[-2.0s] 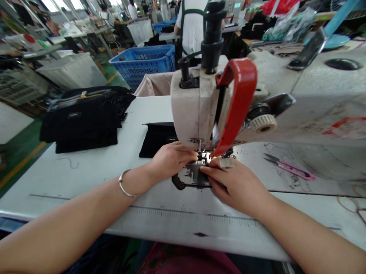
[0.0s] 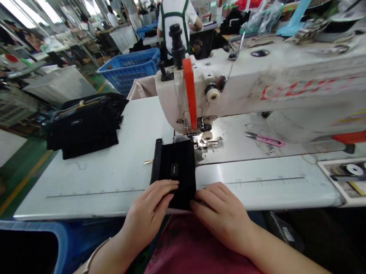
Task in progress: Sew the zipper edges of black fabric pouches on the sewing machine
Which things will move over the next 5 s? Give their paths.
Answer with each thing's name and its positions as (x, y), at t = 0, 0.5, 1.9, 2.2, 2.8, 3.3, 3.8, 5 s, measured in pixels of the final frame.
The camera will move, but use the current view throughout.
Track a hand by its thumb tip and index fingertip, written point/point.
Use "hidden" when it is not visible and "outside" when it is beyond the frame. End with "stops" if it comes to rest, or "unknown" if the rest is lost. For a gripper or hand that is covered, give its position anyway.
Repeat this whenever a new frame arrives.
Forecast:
black zippered fabric pouch: (174, 172) (177, 173) (179, 177) (179, 173) (176, 156) (174, 143) (169, 130) (161, 155)
left hand: (169, 196)/(179, 189) (191, 212)/(200, 206) (187, 178)/(196, 165) (186, 181)/(198, 168) (190, 191)/(198, 184) (187, 172)/(195, 169) (186, 153)/(192, 152) (188, 152)/(193, 151)
right hand: (198, 209)/(193, 206) (206, 215)/(201, 215) (207, 212)/(197, 212) (205, 208)/(197, 212) (201, 189)/(195, 190) (202, 173)/(194, 171) (199, 163)/(193, 155) (203, 161)/(192, 155)

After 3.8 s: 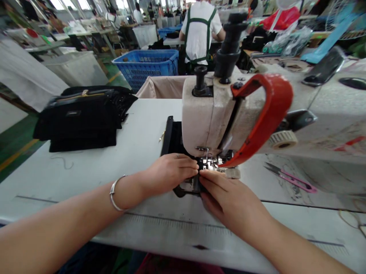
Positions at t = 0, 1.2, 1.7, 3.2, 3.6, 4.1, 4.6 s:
black zippered fabric pouch: (176, 143) (163, 172) (173, 196) (164, 151) (168, 146) (164, 151) (165, 149)
left hand: (192, 175)/(199, 174) (194, 174)/(200, 173) (190, 179)/(201, 172) (196, 178)/(201, 169) (192, 176)/(198, 172) (198, 177)/(201, 178) (199, 170)/(202, 171)
right hand: (206, 192)/(199, 179) (211, 190)/(199, 178) (217, 193)/(201, 182) (221, 179)/(212, 168) (217, 176)/(223, 184) (209, 181)/(205, 177) (212, 177)/(205, 173)

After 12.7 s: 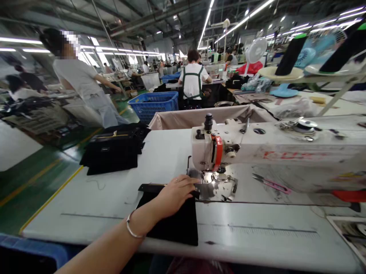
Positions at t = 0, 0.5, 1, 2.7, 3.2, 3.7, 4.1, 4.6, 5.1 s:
black zippered fabric pouch: (172, 219) (177, 216) (170, 213) (177, 188) stops
left hand: (191, 194)/(198, 192) (198, 194)/(207, 186) (190, 180)/(192, 182) (196, 189)/(207, 185) stops

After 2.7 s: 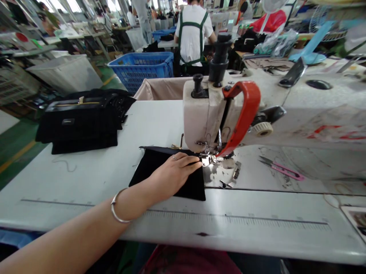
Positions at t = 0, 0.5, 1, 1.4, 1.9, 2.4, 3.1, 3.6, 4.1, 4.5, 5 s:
black zippered fabric pouch: (166, 172) (167, 172) (167, 171) (167, 171) (167, 170) (167, 171) (166, 165) (165, 163) (166, 155) (169, 157) (168, 157)
left hand: (189, 173)/(202, 168) (190, 172)/(203, 167) (189, 172)/(203, 167) (190, 174)/(203, 167) (188, 173)/(203, 166) (188, 173)/(203, 168) (191, 186)/(202, 175) (195, 183)/(205, 174) (195, 178)/(202, 172) (194, 181)/(202, 179) (194, 172)/(198, 170)

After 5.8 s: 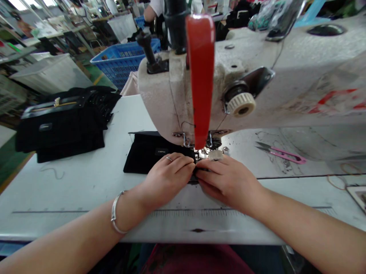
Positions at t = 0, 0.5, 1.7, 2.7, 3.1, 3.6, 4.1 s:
black zippered fabric pouch: (157, 153) (154, 151) (154, 149) (156, 146) (153, 145) (151, 146) (150, 144)
left hand: (192, 172)/(196, 167) (188, 161)/(192, 157) (190, 164)/(192, 163) (190, 167)/(193, 167) (189, 162)/(192, 161) (187, 169)/(194, 165) (188, 165)/(191, 163)
right hand: (201, 179)/(195, 176) (199, 175)/(195, 172) (197, 180)/(192, 175) (206, 180)/(198, 174) (203, 179)/(196, 170) stops

